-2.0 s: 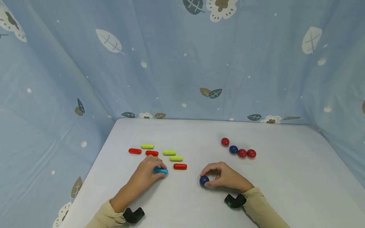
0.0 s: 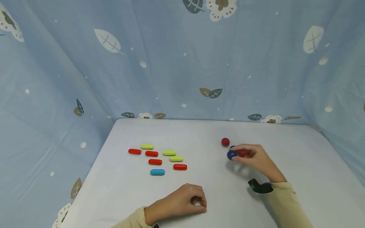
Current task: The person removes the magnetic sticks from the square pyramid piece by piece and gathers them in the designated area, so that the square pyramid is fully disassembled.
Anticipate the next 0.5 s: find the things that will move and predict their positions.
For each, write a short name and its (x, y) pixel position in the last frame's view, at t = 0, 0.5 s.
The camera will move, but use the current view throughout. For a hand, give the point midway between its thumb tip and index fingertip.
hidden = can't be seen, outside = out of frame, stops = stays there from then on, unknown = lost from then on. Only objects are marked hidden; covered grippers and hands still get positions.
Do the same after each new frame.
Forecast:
dark blue magnetic ball: (232, 155) (261, 151)
right hand: (232, 156) (262, 151)

